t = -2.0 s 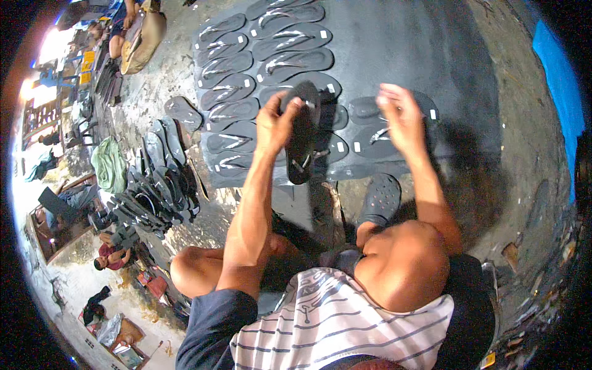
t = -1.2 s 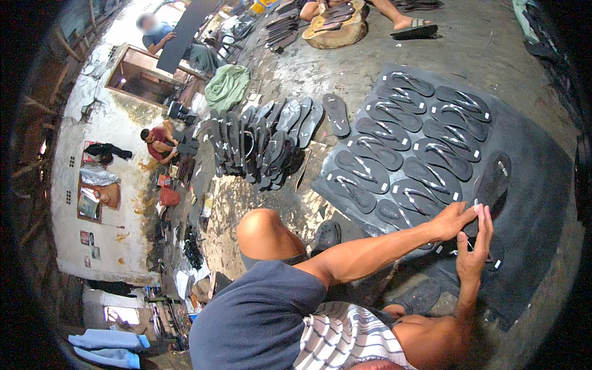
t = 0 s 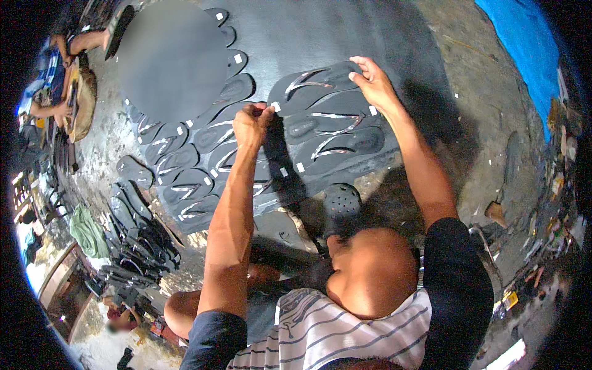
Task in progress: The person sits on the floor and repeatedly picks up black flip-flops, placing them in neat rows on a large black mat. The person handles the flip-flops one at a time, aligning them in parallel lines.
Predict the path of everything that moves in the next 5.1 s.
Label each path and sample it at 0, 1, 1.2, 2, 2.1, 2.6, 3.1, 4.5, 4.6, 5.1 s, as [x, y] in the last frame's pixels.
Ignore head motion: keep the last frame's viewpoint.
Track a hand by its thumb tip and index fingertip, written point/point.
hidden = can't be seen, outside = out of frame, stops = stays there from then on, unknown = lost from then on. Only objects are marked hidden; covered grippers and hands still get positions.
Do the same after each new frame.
black flip-flop: hidden hidden hidden [164, 90] [198, 73] [254, 71] [285, 153] [304, 55] [304, 58] [301, 60]
left hand: [272, 109]/[262, 110] [303, 133]/[279, 102] [304, 118]/[282, 92] [178, 124]/[175, 115] [213, 131]/[202, 115] [256, 141]/[250, 118] [272, 124]/[262, 106] [261, 81]/[257, 67] [288, 89]/[281, 64] [138, 190]/[132, 176]
right hand: [349, 74]/[349, 59] [330, 41]/[341, 13] [322, 48]/[329, 24] [271, 82]/[267, 69] [233, 87]/[229, 86] [313, 80]/[285, 81] [292, 124]/[292, 106] [337, 51]/[340, 32] [338, 64]/[340, 46] [346, 36]/[345, 29]

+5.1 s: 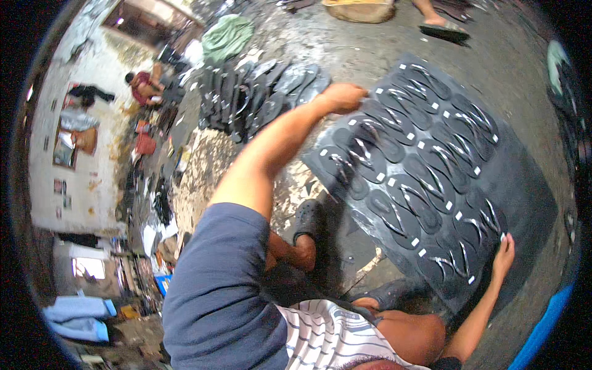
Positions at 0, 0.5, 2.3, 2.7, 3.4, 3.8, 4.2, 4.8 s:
black flip-flop: hidden [213, 84] [506, 195] [503, 201] stops
black flip-flop: hidden hidden hidden hidden [291, 93] [281, 104] [326, 76] [490, 142]
left hand: [358, 106]/[367, 97] [221, 90]/[209, 89] [487, 177]/[478, 172] [480, 180]/[474, 174] [412, 96]/[411, 87] [283, 129]/[270, 97] [344, 110]/[321, 66] [495, 119]/[493, 130]
right hand: [506, 238]/[509, 234] [501, 144]/[502, 133] [515, 215]/[521, 210] [509, 222]/[516, 218] [518, 218]/[524, 216] [522, 236]/[529, 235] [492, 148]/[495, 139] [512, 140]/[506, 132]

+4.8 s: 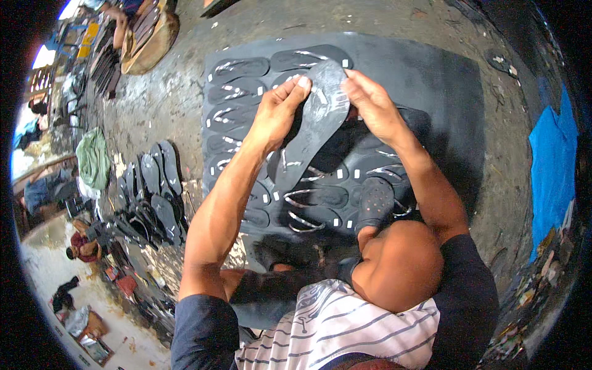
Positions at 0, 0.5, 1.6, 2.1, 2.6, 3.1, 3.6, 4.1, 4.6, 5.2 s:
black flip-flop: [313, 125] [394, 93] [398, 85] [392, 90] stops
black flip-flop: hidden hidden hidden hidden hidden [102, 202] [201, 122] [344, 32] [358, 16] [396, 42]
left hand: [305, 81]/[317, 86] [348, 86]/[342, 85] [377, 87]/[371, 76] [128, 215]/[118, 217] [131, 227]/[123, 229] [121, 216]/[104, 219] [209, 109]/[189, 82] [300, 70]/[310, 72] [348, 53]/[350, 53] [349, 35]/[346, 40]
right hand: [345, 84]/[335, 74] [424, 103]/[427, 93] [424, 94]/[421, 89] [407, 101]/[409, 91] [431, 93]/[436, 75] [244, 105]/[244, 76] [213, 98]/[213, 72] [382, 5]/outside [360, 41]/[349, 37] [425, 54]/[428, 42]

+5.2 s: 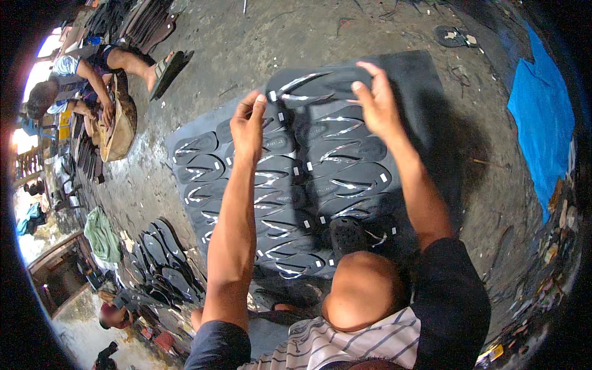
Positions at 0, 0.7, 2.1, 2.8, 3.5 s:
black flip-flop: [319, 86] [330, 101] stops
large black mat: [314, 166] [314, 166] [298, 165] [311, 170] [311, 170]
left hand: [270, 99]/[274, 98] [293, 115]/[285, 114] [213, 255]/[215, 254] [188, 284]/[183, 279] [163, 301]/[150, 291]
right hand: [356, 86]/[358, 67] [359, 93]/[360, 81] [440, 202]/[443, 190] [398, 226]/[401, 186] [325, 302]/[318, 266]

